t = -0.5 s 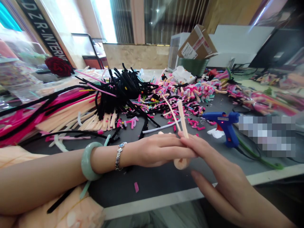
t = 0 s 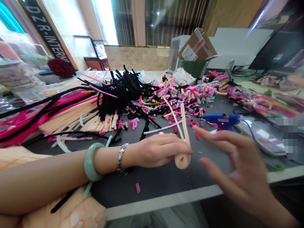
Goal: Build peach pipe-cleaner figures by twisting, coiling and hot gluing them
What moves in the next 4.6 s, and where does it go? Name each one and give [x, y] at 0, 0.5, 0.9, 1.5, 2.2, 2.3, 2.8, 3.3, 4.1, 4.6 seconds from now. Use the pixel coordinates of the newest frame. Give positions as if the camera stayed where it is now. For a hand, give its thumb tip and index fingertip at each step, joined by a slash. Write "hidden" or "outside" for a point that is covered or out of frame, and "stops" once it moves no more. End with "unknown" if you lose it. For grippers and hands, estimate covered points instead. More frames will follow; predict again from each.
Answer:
peach pipe-cleaner figure: [182, 160] [180, 151] [180, 150] [178, 145] stops
blue hot glue gun: [225, 122] [225, 122] [221, 122] [235, 137] [227, 142] stops
left hand: [179, 157]/[193, 154] [177, 147]/[190, 146] [175, 146]/[190, 145] [175, 142]/[185, 139] stops

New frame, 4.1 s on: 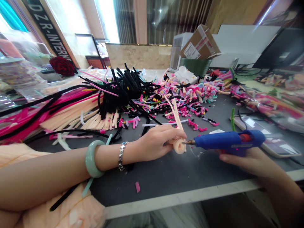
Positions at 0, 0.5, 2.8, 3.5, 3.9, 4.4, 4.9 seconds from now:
blue hot glue gun: [229, 142] [230, 143] [224, 125] stops
left hand: [175, 141]/[186, 139] [176, 142]/[186, 138] [177, 140]/[187, 135] [179, 145]/[192, 143] [178, 147]/[192, 143] [181, 152]/[191, 143] [184, 162]/[191, 142]
right hand: [217, 157]/[215, 153] [217, 156]/[217, 154] [206, 155]/[209, 140] [180, 157]/[191, 137] [182, 155]/[191, 137] [184, 155]/[191, 137] [185, 154]/[191, 137]

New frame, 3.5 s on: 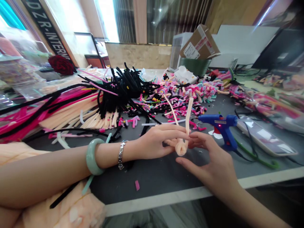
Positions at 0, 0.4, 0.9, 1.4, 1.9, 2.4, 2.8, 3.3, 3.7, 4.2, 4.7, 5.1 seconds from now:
peach pipe-cleaner figure: [181, 147] [182, 148] [182, 147] [183, 147] [184, 147] [185, 147] [187, 149] [187, 149] [188, 148] [188, 148] [188, 144] [188, 143]
left hand: [179, 144]/[192, 142] [178, 146]/[191, 142] [181, 151]/[191, 142] [183, 161]/[191, 141] [183, 157]/[191, 142] [184, 155]/[191, 145] [185, 157]/[194, 148] [184, 156]/[193, 146] [184, 159]/[193, 142] [184, 159]/[193, 143] [183, 154]/[190, 139] [184, 152]/[190, 136]
right hand: [180, 156]/[190, 137] [182, 154]/[190, 136] [183, 154]/[190, 136] [184, 153]/[190, 136] [185, 152]/[190, 137] [186, 151]/[191, 142] [188, 149]/[191, 144] [188, 154]/[194, 142] [212, 163]/[211, 169] [202, 157]/[205, 159] [190, 152]/[197, 143] [197, 150]/[197, 147]

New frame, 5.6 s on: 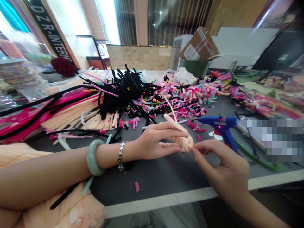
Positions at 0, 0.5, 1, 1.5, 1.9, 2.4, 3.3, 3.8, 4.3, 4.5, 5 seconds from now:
peach pipe-cleaner figure: [187, 144] [186, 145] [186, 145] [186, 145] [186, 145] [187, 149] [185, 149] [187, 148] [180, 146] [179, 140] [180, 137]
left hand: [184, 151]/[189, 138] [182, 151]/[189, 141] [182, 151]/[190, 144] [183, 151]/[190, 140] [183, 152]/[191, 139] [183, 159]/[192, 143] [182, 161]/[188, 144] [181, 153]/[186, 140] [177, 144]/[183, 137] [177, 143]/[180, 139] [178, 140]/[177, 133]
right hand: [195, 149]/[195, 152] [195, 149]/[194, 153] [195, 149]/[193, 153] [195, 149]/[194, 152] [195, 149]/[194, 153] [198, 146]/[198, 146] [182, 129]/[182, 132] [189, 134]/[190, 139] [185, 143]/[182, 143] [183, 152]/[178, 149] [171, 171]/[171, 165]

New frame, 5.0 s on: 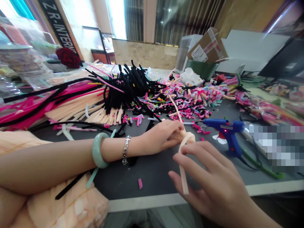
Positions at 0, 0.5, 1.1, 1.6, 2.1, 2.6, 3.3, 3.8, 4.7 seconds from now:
peach pipe-cleaner figure: [187, 137] [187, 129] [187, 128] [188, 128] [188, 129] [188, 129] [186, 136] [186, 139] [184, 141]
left hand: [183, 141]/[183, 133] [184, 136]/[181, 125] [183, 137]/[181, 122] [182, 136]/[182, 122] [182, 137]/[186, 125] [182, 138]/[184, 123] [189, 152]/[190, 134] [188, 151]/[188, 138] [189, 152]/[188, 140]
right hand: [177, 170]/[177, 165] [180, 162]/[180, 163] [187, 157]/[189, 163] [195, 149]/[203, 163] [202, 140]/[209, 154] [204, 134]/[211, 148] [200, 132]/[206, 145] [196, 135]/[198, 140] [194, 138]/[193, 136]

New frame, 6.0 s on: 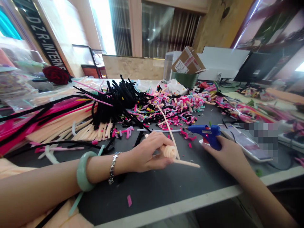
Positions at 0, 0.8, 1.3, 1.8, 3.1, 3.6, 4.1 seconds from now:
blue hot glue gun: [209, 134] [225, 147] [222, 151] [220, 150] [222, 152] [224, 153] [225, 154]
right hand: [202, 143]/[208, 144] [209, 156]/[208, 150] [210, 163]/[208, 159] [207, 161]/[207, 162] [207, 163]/[208, 163] [208, 166]/[209, 165] [209, 167]/[210, 166]

